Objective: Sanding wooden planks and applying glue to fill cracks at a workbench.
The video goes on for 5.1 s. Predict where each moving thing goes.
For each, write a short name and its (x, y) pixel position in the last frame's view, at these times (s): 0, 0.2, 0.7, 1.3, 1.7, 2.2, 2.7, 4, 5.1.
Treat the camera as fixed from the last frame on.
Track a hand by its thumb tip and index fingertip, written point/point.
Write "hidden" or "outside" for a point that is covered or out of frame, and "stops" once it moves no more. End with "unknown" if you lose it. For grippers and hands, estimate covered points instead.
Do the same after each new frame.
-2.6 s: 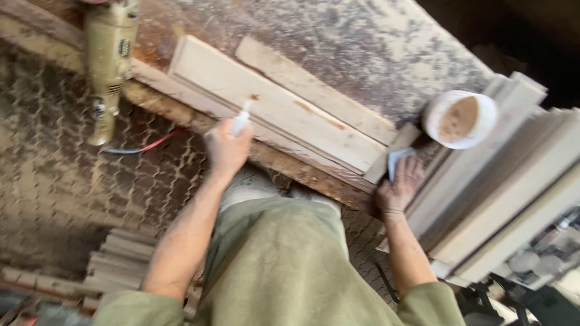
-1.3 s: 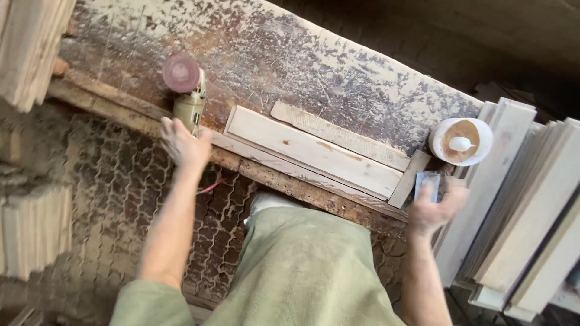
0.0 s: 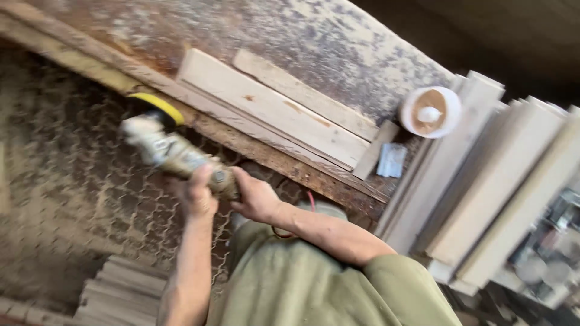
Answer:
electric disc sander with yellow pad: (181, 156) (193, 140) (217, 124) (220, 123) (318, 164) (243, 121) (260, 120) (231, 120) (205, 107)
left hand: (219, 158)/(177, 148) (231, 148)/(195, 132) (264, 151)/(237, 125) (289, 160)/(261, 137) (354, 196)/(343, 166) (276, 158)/(254, 136) (300, 161)/(279, 136) (271, 155)/(242, 129) (238, 137)/(208, 117)
right hand: (231, 206)/(231, 167) (261, 208)/(260, 178) (343, 182)/(354, 165) (367, 196)/(380, 181) (379, 188)/(390, 176) (382, 161)/(414, 155) (400, 155)/(421, 146) (393, 148)/(425, 139) (389, 149)/(423, 139)

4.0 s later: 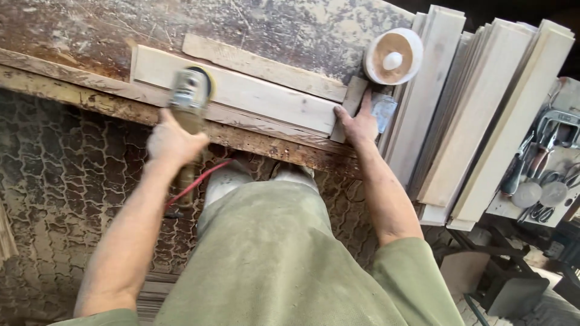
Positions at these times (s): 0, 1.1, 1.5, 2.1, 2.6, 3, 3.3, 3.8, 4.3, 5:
electric disc sander with yellow pad: (187, 118) (147, 112) (282, 140) (178, 127) (195, 129) (252, 145) (155, 116) (259, 131) (253, 117) (99, 218)
pale wooden plank with filled cracks: (236, 92) (236, 92) (236, 92) (236, 92) (236, 92) (236, 92) (236, 92) (236, 92) (236, 92) (258, 92)
left hand: (203, 138)/(168, 117) (164, 126)/(129, 111) (273, 160)/(262, 134) (186, 143)/(159, 126) (209, 149)/(177, 131) (252, 165)/(232, 143) (173, 131)/(142, 118) (269, 151)/(240, 128) (262, 140)/(236, 118) (109, 220)/(90, 201)
right hand: (335, 107)/(368, 91) (332, 109)/(367, 92) (333, 103)/(370, 86) (333, 107)/(367, 90) (329, 104)/(364, 89) (328, 102)/(362, 87) (328, 109)/(363, 93) (335, 111)/(368, 93) (344, 94)/(354, 79) (274, 103)/(290, 93)

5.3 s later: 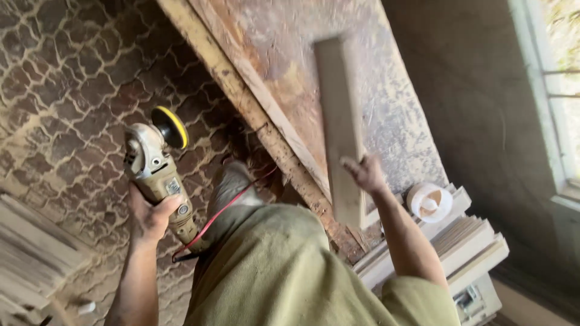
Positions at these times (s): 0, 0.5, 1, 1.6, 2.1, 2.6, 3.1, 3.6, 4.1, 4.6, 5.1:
electric disc sander with yellow pad: (161, 186) (208, 199) (216, 180) (222, 182) (222, 180) (226, 179) (224, 178) (224, 178) (226, 188) (221, 200) (225, 169)
pale wooden plank with filled cracks: (341, 131) (340, 115) (337, 118) (345, 112) stops
left hand: (192, 190)/(160, 167) (232, 213)/(197, 198) (235, 194)/(206, 178) (221, 187)/(230, 175) (221, 184)/(230, 177) (225, 185)/(232, 180) (224, 184)/(231, 181) (224, 184)/(231, 177) (226, 193)/(231, 188) (222, 208)/(227, 204) (226, 170)/(229, 171)
right hand: (333, 159)/(352, 178) (317, 156)/(325, 153) (303, 140)/(321, 105) (309, 137)/(324, 102) stops

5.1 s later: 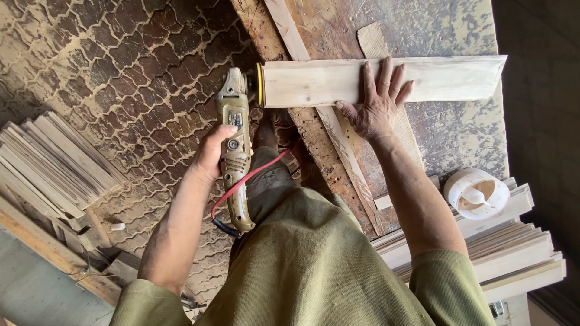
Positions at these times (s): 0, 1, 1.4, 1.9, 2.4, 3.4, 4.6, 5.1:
electric disc sander with yellow pad: (235, 127) (205, 164) (245, 149) (274, 118) (283, 114) (293, 134) hidden hidden
pale wooden plank with filled cracks: (383, 81) (344, 76) (344, 131) (349, 113) (347, 116) (351, 105) hidden hidden
left hand: (235, 129)/(240, 130) (224, 157)/(199, 142) (268, 170)/(242, 143) (282, 147)/(266, 119) (290, 140)/(274, 113) (300, 161)/(281, 129) unknown
right hand: (337, 104)/(368, 63) (352, 123)/(382, 87) (347, 139)/(353, 143) (355, 127)/(368, 137) (355, 129)/(367, 140) (358, 109)/(369, 122) outside (419, 220)/(437, 232)

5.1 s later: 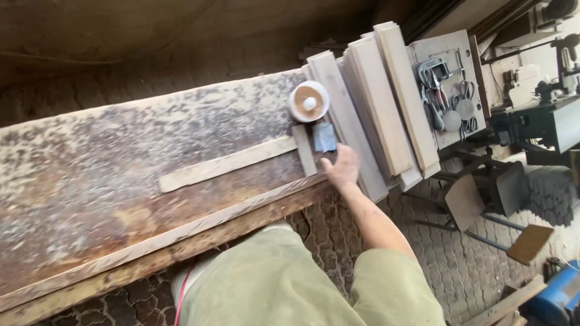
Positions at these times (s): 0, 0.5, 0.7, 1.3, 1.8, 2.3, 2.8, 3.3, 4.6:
tan wooden plank with a knot: (344, 122) (357, 157) (362, 153) (207, 221) (196, 218) (208, 217) (213, 212) (205, 219) (205, 219)
right hand: (320, 162)/(333, 148) (351, 184)/(367, 166) (348, 202)/(366, 182) (244, 232)/(224, 211) (232, 227)/(214, 215) (238, 223)/(222, 203) (264, 215)/(257, 191) outside/(106, 319) (333, 161)/(338, 153)

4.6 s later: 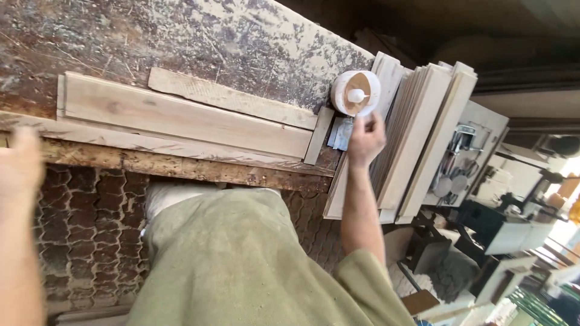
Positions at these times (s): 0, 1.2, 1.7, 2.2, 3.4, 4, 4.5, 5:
small white glue bottle: (356, 95) (237, 190) (240, 173) (249, 162) (263, 144) (264, 144) (263, 145) (220, 128)
left hand: (18, 124)/(30, 157) (253, 194)/(248, 188) (250, 174)/(243, 166) (256, 170)/(251, 150) (272, 143)/(259, 150) (273, 144)/(261, 149) (271, 144)/(260, 150) (229, 130)/(222, 118)
right hand: (358, 118)/(367, 111) (352, 99)/(354, 95) (351, 106)/(350, 108) (282, 140)/(282, 137) (266, 190)/(280, 157) (266, 190)/(279, 158) (267, 190)/(281, 157) (324, 149)/(336, 130)

